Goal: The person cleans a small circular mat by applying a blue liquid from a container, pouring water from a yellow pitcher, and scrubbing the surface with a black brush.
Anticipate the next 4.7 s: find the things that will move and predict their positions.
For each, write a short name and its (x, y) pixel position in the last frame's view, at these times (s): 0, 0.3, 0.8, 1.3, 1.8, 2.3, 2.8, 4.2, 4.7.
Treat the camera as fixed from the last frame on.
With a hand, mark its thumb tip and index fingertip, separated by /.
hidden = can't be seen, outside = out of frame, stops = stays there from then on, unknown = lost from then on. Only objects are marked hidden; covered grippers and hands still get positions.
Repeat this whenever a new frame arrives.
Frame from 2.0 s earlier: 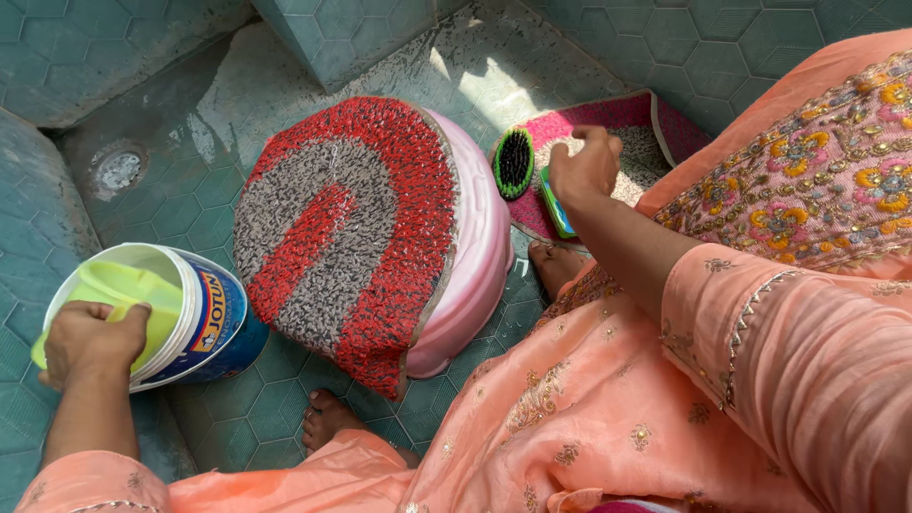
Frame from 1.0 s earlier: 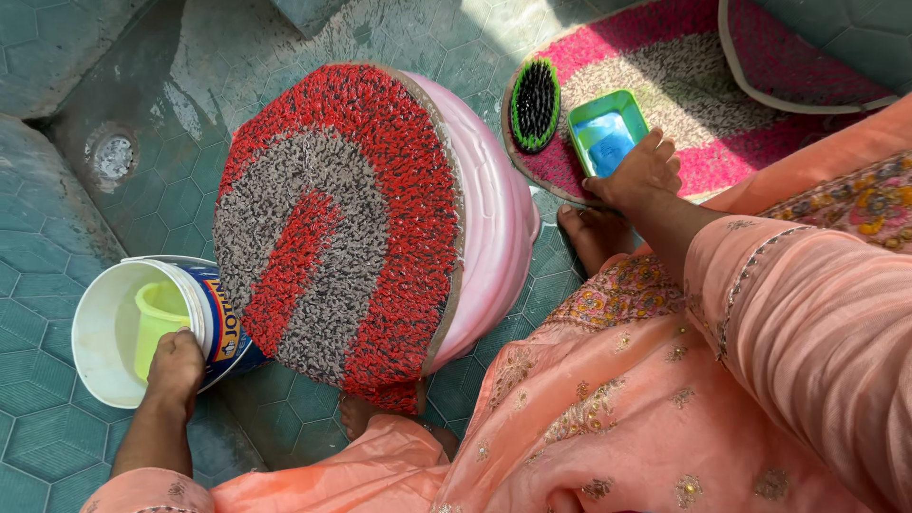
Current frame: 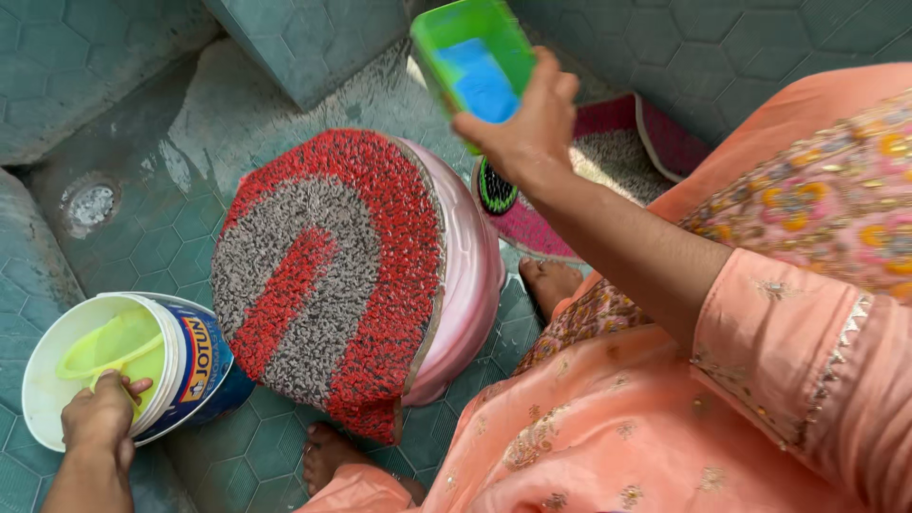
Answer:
yellow plastic pitcher: (121, 359) (116, 351) (55, 312) (133, 287) (161, 270) (150, 269) (141, 272) (95, 392) (137, 365)
green soap container: (475, 66) (322, 187) (285, 222) (280, 229) (294, 233) (292, 238) (296, 241) (311, 221) (306, 230)
left hand: (110, 372)/(126, 381) (94, 376)/(116, 378) outside/(0, 398) (27, 300)/(70, 314) (80, 285)/(91, 304) (60, 283)/(61, 281) (43, 284)/(40, 292) (55, 416)/(76, 416) (165, 376)/(126, 417)
right hand: (463, 125)/(544, 51) (379, 241)/(339, 122) (339, 271)/(305, 162) (335, 268)/(324, 169) (360, 271)/(338, 166) (357, 272)/(326, 167) (362, 274)/(337, 172) (361, 260)/(351, 151) (360, 266)/(345, 163)

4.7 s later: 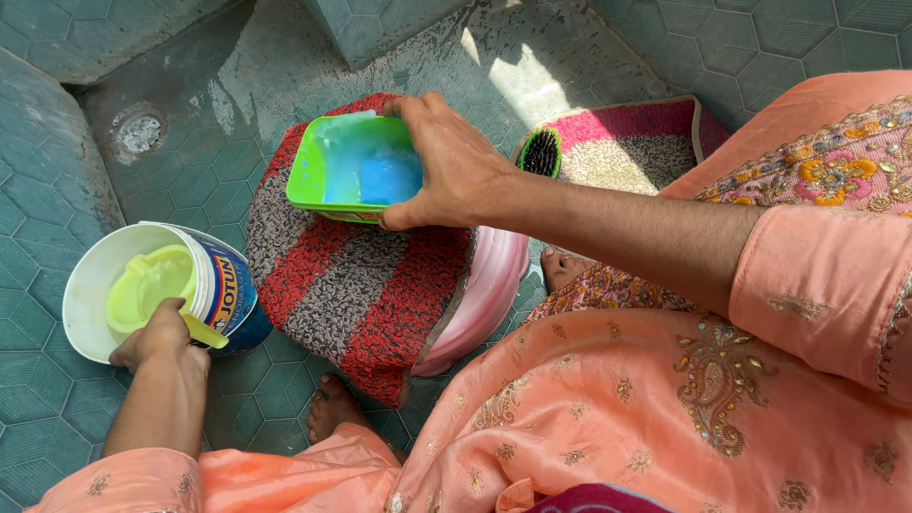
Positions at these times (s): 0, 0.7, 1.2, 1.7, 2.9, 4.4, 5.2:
green soap container: (356, 168) (380, 134) (382, 140) (369, 147) (353, 126) (318, 148) (433, 117)
left hand: (179, 306)/(137, 340) (518, 430)/(494, 327) (409, 439)/(407, 426) (332, 499)/(326, 456) (405, 440)/(400, 420) (128, 370)/(76, 334) (384, 290)/(316, 198)
right hand: (395, 220)/(395, 112) (410, 189)/(426, 67) (412, 196)/(427, 78) (396, 204)/(410, 85) (384, 178)/(401, 52) (353, 198)/(361, 69) (481, 161)/(434, 33)

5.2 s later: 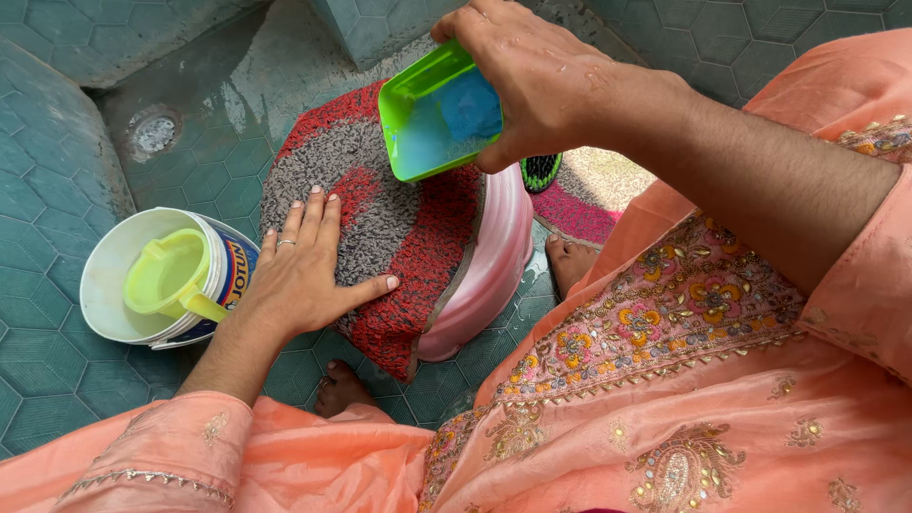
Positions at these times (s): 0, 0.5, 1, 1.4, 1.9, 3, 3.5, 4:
green soap container: (442, 113) (456, 112) (467, 95) (452, 69) (415, 73) (325, 106) (373, 87) (418, 69)
left hand: (392, 284)/(327, 194) (407, 277)/(351, 206) (440, 288)/(415, 219) (433, 261)/(398, 192) (410, 224)/(361, 164) (455, 260)/(380, 173) (481, 288)/(414, 186) (499, 259)/(446, 181)
right hand: (489, 156)/(443, 29) (502, 155)/(451, 31) (505, 140)/(466, 21) (475, 123)/(474, 9) (438, 125)/(435, 8) (363, 145)/(332, 58) unknown

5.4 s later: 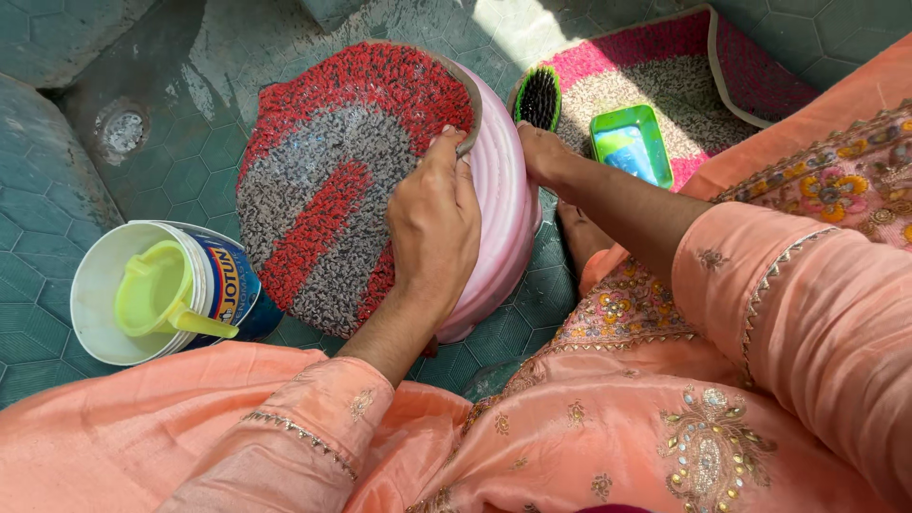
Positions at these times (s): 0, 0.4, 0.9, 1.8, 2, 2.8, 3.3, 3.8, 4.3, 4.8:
black and green scrub brush: (537, 100) (537, 100) (537, 100) (598, 76) (606, 47) outside (407, 177) (413, 110) (409, 137) (418, 136)
red and grey mat: (353, 185) (379, 191) (428, 232) stops
left hand: (461, 161)/(458, 135) (520, 173)/(516, 151) (600, 282)/(585, 229) (436, 232)/(346, 184) (436, 212)/(338, 161) (424, 215)/(340, 176) (368, 320)/(323, 228) (407, 309)/(368, 209) (414, 311)/(353, 205) (411, 313)/(347, 204)
right hand: (523, 127)/(513, 142) (521, 147)/(518, 148) (540, 151)/(546, 153) (583, 123)/(647, 98) (587, 84)/(673, 54) (519, 46)/(567, 7) (438, 228)/(433, 152) (437, 170)/(440, 95) (428, 201)/(422, 125) (433, 203)/(428, 125)

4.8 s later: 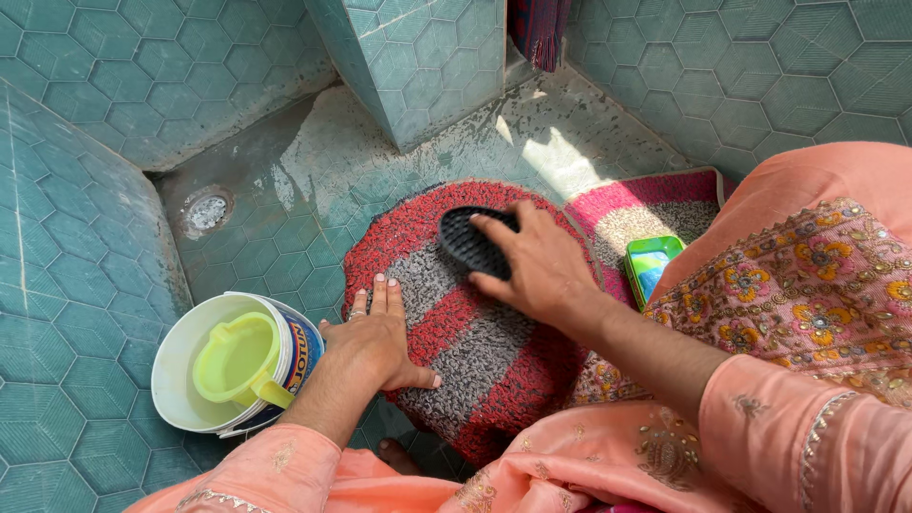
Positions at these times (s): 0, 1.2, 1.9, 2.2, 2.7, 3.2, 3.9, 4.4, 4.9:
black and green scrub brush: (479, 242) (484, 214) (412, 248) (454, 210) (444, 210) (414, 266) (458, 244) (418, 306) (465, 262)
left hand: (438, 390)/(388, 282) (440, 390)/(362, 278) (436, 393)/(362, 282) (439, 392)/(365, 280) stops
right hand: (470, 290)/(472, 225) (465, 254)/(474, 196) (411, 279)/(423, 217) (433, 254)/(441, 195) (429, 253)/(435, 194) (420, 303)/(417, 236) (454, 287)/(455, 220) (428, 343)/(424, 272) (464, 298)/(476, 232)

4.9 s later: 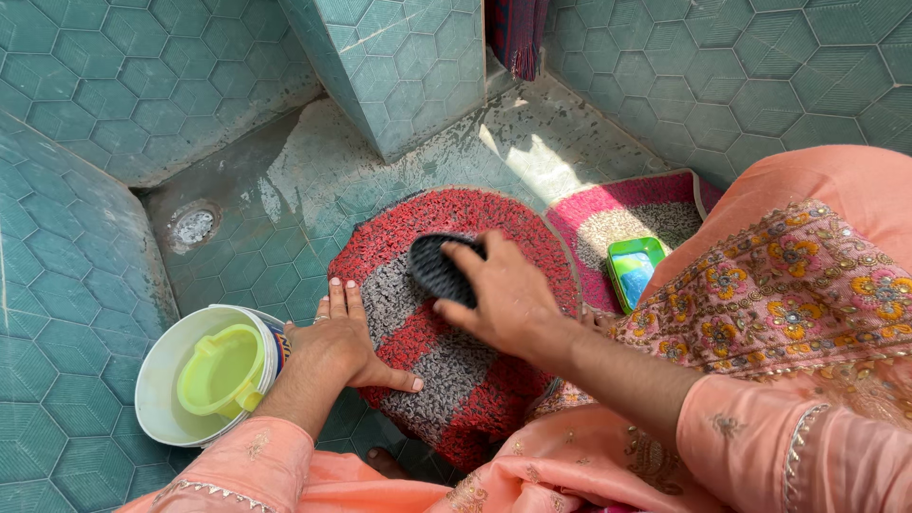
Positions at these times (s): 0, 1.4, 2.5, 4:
black and green scrub brush: (447, 269) (434, 311) (513, 253) (470, 377)
right hand: (447, 304)/(458, 240) (443, 346)/(444, 277) (502, 292)/(515, 227) (499, 414)/(467, 331)

